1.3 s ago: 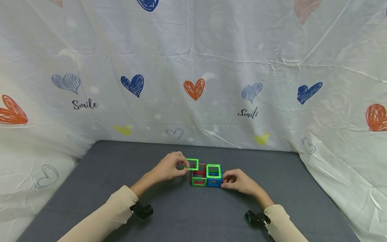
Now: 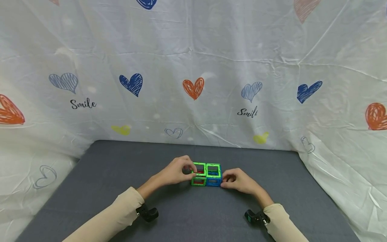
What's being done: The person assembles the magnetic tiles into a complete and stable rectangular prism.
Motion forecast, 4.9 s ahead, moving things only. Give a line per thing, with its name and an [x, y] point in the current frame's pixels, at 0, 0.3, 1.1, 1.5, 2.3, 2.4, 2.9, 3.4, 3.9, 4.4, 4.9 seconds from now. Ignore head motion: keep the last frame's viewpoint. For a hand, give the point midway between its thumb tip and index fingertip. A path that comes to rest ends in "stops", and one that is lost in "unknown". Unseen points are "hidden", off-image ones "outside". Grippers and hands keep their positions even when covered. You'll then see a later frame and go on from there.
right hand: [219, 185] [219, 184] [224, 172] [220, 170] [216, 173] [216, 173] [216, 177] stops

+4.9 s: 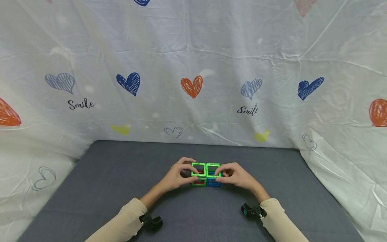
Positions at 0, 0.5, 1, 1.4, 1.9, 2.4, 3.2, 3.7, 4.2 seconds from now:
left hand: [196, 177] [196, 177] [195, 172] [193, 167] stops
right hand: [215, 178] [215, 179] [215, 174] [215, 169] [215, 168] [216, 168] [216, 172] stops

